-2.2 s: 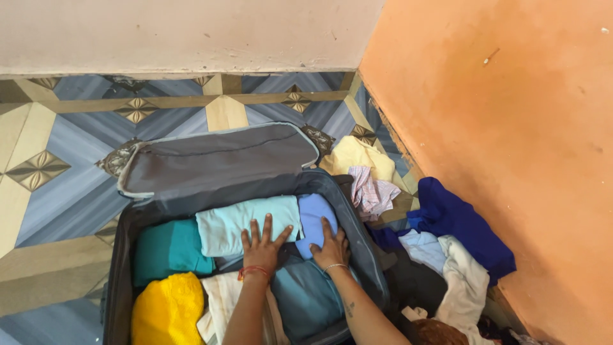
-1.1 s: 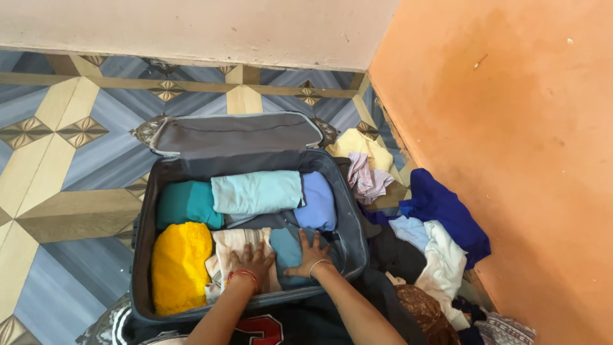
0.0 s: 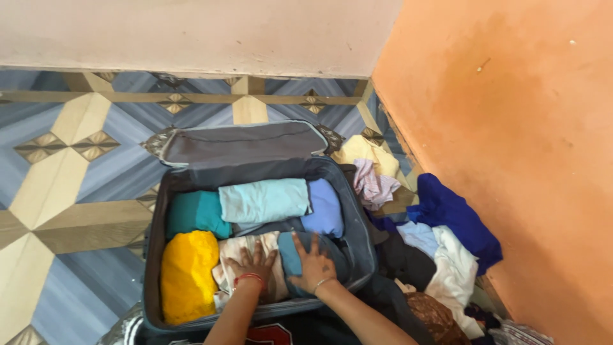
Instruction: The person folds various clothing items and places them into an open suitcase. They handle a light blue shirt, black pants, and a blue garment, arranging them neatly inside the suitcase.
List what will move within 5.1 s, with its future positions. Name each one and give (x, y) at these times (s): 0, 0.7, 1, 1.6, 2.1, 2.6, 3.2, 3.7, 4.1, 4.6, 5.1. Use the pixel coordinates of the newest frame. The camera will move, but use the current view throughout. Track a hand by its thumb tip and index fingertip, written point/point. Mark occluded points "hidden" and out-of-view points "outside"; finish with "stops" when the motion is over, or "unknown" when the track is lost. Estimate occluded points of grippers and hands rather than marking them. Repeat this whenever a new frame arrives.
black pants: (406, 262) (406, 262) (406, 262) (406, 262) (406, 262) (406, 262) (406, 262) (412, 268) (412, 264) (457, 179) (282, 243)
left hand: (263, 290)/(274, 251) (262, 295)/(272, 253) (269, 293)/(271, 249) (269, 276)/(236, 251) (271, 284)/(247, 250) (274, 283)/(253, 243) (268, 273)/(258, 250) (257, 257)/(257, 253) (258, 258)/(258, 255) (322, 263)/(296, 215) (253, 244)/(259, 236)
right hand: (291, 282)/(295, 233) (299, 283)/(288, 248) (298, 283)/(290, 247) (298, 288)/(292, 249) (298, 291)/(291, 250) (292, 269)/(309, 235) (306, 273)/(303, 243) (387, 255)/(403, 238) (401, 245)/(409, 242) (451, 193)/(465, 203) (303, 254)/(308, 233)

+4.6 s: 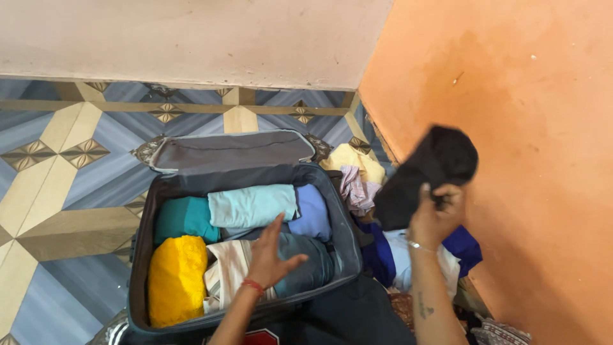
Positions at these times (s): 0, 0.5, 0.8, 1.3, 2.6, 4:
black pants: (428, 174) (266, 240) (270, 243) (279, 238) (279, 239) (277, 251)
left hand: (305, 258)/(280, 212) (239, 242)/(245, 234) (240, 238)/(246, 236) (255, 245)/(238, 230) (244, 254)/(243, 232) (274, 269)/(268, 241)
right hand: (422, 188)/(434, 196) (286, 248)/(292, 228) (291, 254)/(303, 222) (305, 249)/(313, 235) (307, 253)/(308, 238) (302, 257)/(315, 239)

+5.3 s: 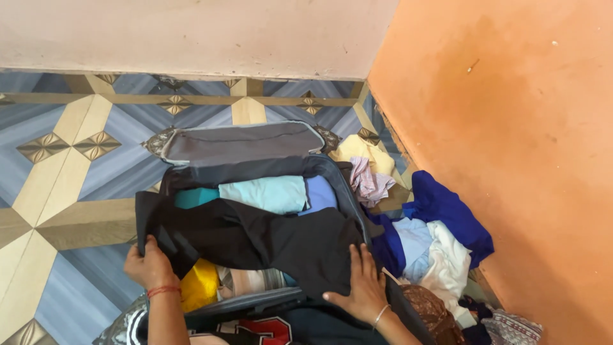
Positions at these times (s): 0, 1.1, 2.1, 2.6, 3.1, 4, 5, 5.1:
black pants: (261, 240) (278, 224) (267, 233) (262, 231) (252, 232) (265, 262) (276, 251) (279, 251)
left hand: (150, 237)/(155, 240) (127, 239)/(130, 239) (136, 242)/(138, 243) (120, 238)/(125, 231) (82, 243)/(88, 221) (89, 250)/(92, 250) (111, 245)/(108, 255) (115, 244)/(114, 253)
right hand: (328, 297)/(356, 245) (421, 201)/(405, 190) (376, 226)/(395, 218) (393, 219)/(394, 216) (394, 200)/(402, 193) (370, 213)/(370, 203) (263, 270)/(263, 239) (263, 271)/(265, 238)

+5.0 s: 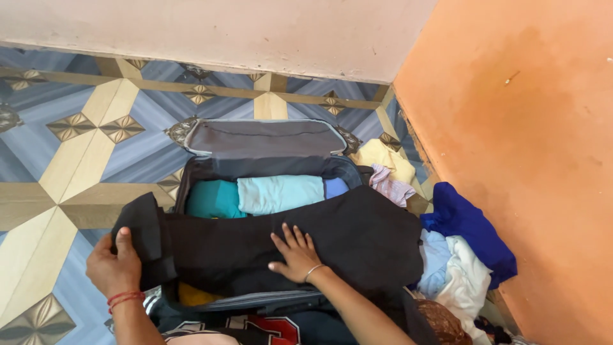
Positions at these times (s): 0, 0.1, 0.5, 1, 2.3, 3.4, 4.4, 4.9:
black pants: (287, 249) (291, 250) (298, 247) (309, 248) (332, 245) (331, 245) (346, 242) (340, 229)
left hand: (125, 229)/(122, 240) (129, 230)/(127, 238) (177, 237)/(132, 225) (190, 233)/(190, 219) (253, 252)/(233, 226) (232, 228)/(226, 230) (295, 255)/(285, 253) (273, 232)/(265, 214)
right hand: (273, 267)/(275, 236) (272, 269)/(277, 235) (272, 271)/(278, 243) (279, 261)/(291, 238) (261, 269)/(270, 242) (259, 270)/(259, 261) (321, 262)/(314, 259) (314, 258)/(314, 250)

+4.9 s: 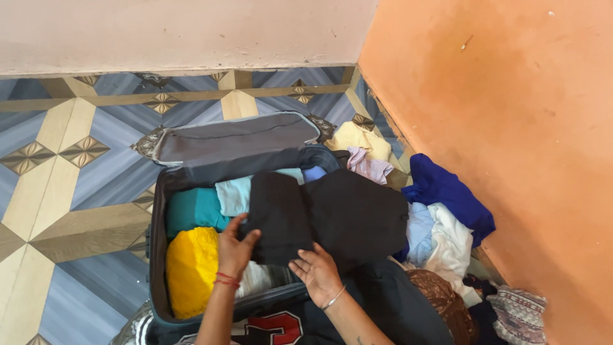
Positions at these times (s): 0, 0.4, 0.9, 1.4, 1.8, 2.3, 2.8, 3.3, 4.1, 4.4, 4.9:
black pants: (324, 218) (284, 234) (286, 236) (280, 237) (278, 236) (251, 220) (251, 244) (268, 237) (271, 236) (273, 236) (275, 239)
left hand: (258, 232)/(248, 216) (208, 251)/(188, 236) (219, 248)/(197, 249) (226, 249)/(210, 244) (226, 247)/(206, 240) (168, 238)/(148, 231) (174, 250)/(154, 239) (244, 259)/(231, 235) (260, 262)/(256, 234) (264, 241)/(253, 212) (267, 224)/(248, 199)
right hand: (302, 252)/(302, 243) (362, 234)/(372, 220) (359, 245)/(374, 231) (338, 245)/(356, 225) (330, 231)/(341, 225) (335, 207)/(334, 201) (321, 236)/(324, 238) (322, 233)/(324, 239) (326, 242)/(333, 226) (326, 242)/(332, 220) (326, 242)/(329, 224)

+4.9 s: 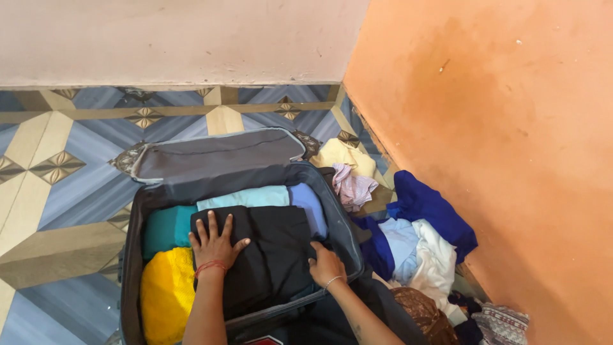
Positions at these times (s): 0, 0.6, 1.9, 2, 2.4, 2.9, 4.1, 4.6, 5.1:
black pants: (259, 257) (254, 255) (231, 255) (230, 256) (257, 256) (258, 255) (249, 260) (253, 229) (249, 277)
left hand: (250, 241)/(231, 215) (244, 299)/(239, 282) (187, 268)/(186, 249) (187, 270)/(182, 247) (262, 286)/(265, 264) (259, 289)/(245, 254) (219, 263)/(218, 234) (224, 245)/(223, 231) (213, 297)/(235, 283)
right hand: (311, 260)/(314, 241) (309, 259)/(315, 242) (273, 267)/(270, 261) (274, 267)/(272, 264) (293, 245)/(287, 257) (287, 278)/(276, 260) (276, 242)/(267, 225) (278, 227)/(279, 189) (274, 296)/(270, 250)

